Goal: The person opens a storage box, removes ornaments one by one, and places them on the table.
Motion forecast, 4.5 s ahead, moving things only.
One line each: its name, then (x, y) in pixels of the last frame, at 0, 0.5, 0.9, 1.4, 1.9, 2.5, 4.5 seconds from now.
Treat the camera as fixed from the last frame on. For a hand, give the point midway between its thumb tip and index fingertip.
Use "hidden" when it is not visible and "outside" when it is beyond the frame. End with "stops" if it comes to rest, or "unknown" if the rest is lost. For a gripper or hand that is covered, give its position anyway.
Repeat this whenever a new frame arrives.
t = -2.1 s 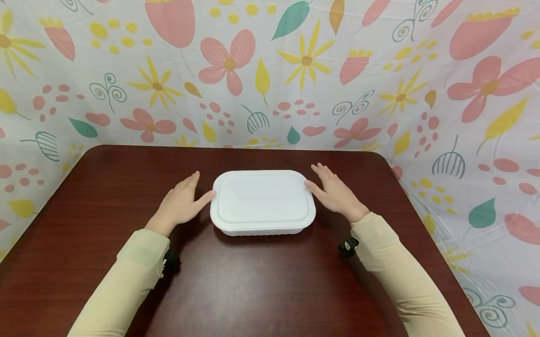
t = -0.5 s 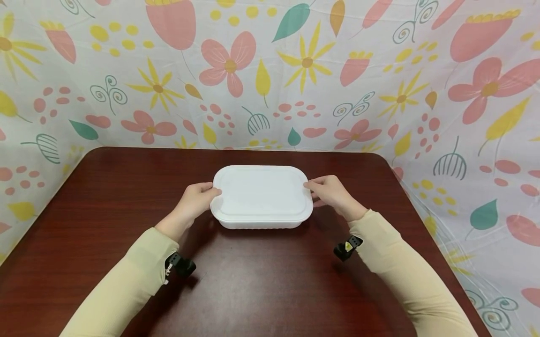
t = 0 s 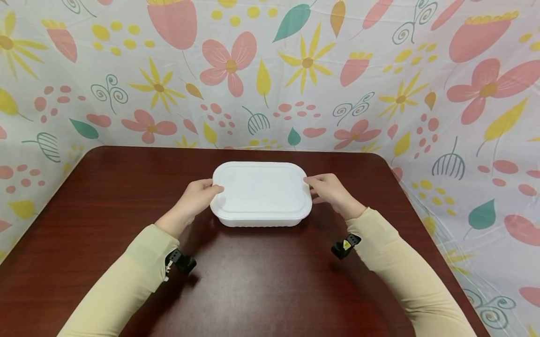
white plastic box lid: (261, 190) (260, 187) (257, 186) (251, 185) (240, 185) (227, 186) (194, 186)
left hand: (225, 183) (224, 181) (218, 178) (209, 177) (198, 176) (186, 177) unknown
right hand: (314, 180) (314, 177) (313, 172) (310, 171) (300, 171) (287, 171) (253, 172)

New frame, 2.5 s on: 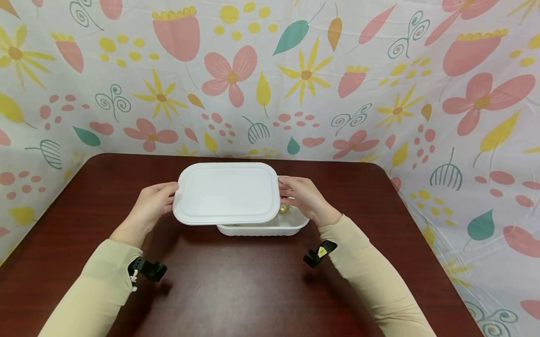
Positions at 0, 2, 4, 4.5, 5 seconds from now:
white plastic box lid: (227, 193) (194, 193) (156, 197) (147, 200) (144, 206)
right hand: (286, 179) (253, 180) (209, 185) (193, 191) (187, 200)

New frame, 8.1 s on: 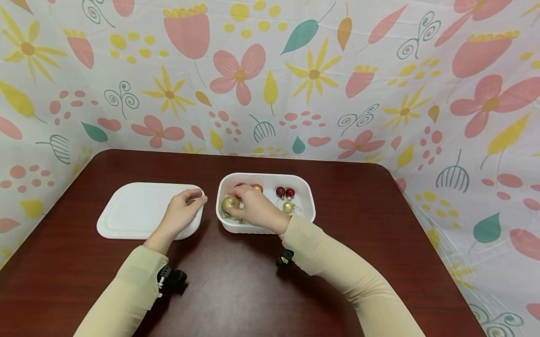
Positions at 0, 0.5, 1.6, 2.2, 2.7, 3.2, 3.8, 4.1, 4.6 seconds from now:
large gold glitter ball ornament: (230, 204) (231, 204) (240, 204) (253, 201) (266, 197) (280, 194) (294, 188) (304, 186) (315, 189)
left hand: (212, 193) (231, 196) (230, 200) (231, 200) (230, 199) (228, 200) stops
right hand: (236, 201) (238, 204) (246, 204) (260, 200) (273, 196) (287, 192) (303, 186) (314, 185) (325, 186)

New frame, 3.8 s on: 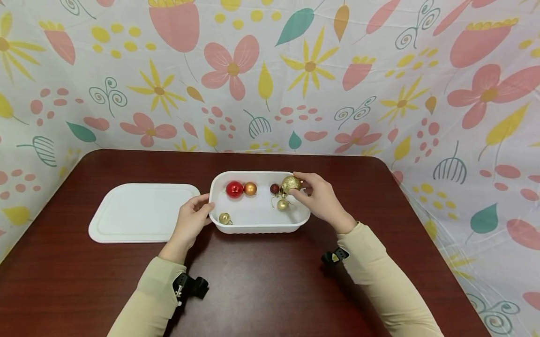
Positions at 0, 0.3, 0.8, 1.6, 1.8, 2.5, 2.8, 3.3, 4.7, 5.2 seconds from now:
large gold glitter ball ornament: (291, 185) (302, 183) (313, 185) (321, 192) (320, 196) (322, 195) (323, 196) (324, 196) hidden hidden
right hand: (300, 183) (312, 181) (323, 182) (332, 191) (333, 193) (334, 192) (334, 192) (336, 188) (313, 180) (297, 180)

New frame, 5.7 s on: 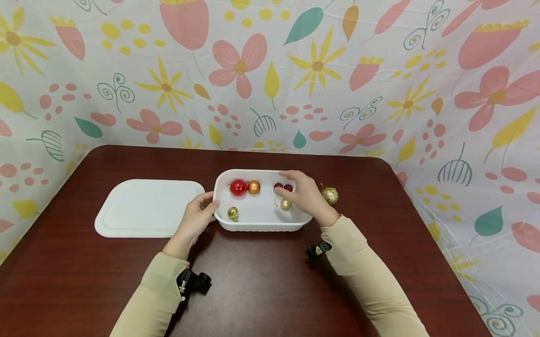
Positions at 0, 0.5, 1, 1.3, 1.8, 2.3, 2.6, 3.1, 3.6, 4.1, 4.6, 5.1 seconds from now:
large shiny red ball ornament: (239, 187) (239, 187) (239, 187) (239, 187) (239, 187) (237, 187) (236, 189) (239, 193) (242, 193) (250, 193) (259, 192) (269, 195)
right hand: (286, 181) (270, 182) (257, 185) (250, 186) (244, 187) (240, 188) (240, 190) (244, 192) (246, 192) (253, 189) (262, 190) (274, 191)

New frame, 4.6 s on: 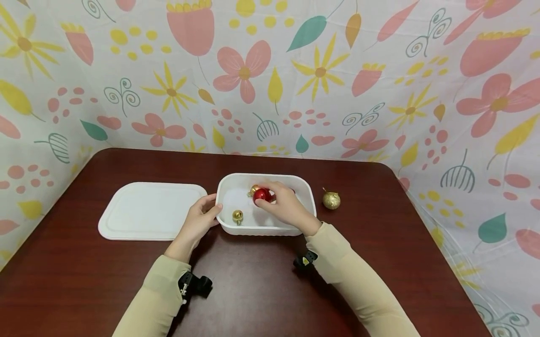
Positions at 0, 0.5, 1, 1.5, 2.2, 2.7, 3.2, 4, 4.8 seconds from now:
large shiny red ball ornament: (262, 196) (271, 198) (278, 197) (284, 196) (295, 197) (306, 197) (316, 196) (335, 194) (349, 199)
right hand: (264, 194) (277, 195) (284, 196) (290, 197) (301, 196) (312, 196) (321, 195) (342, 192) (356, 198)

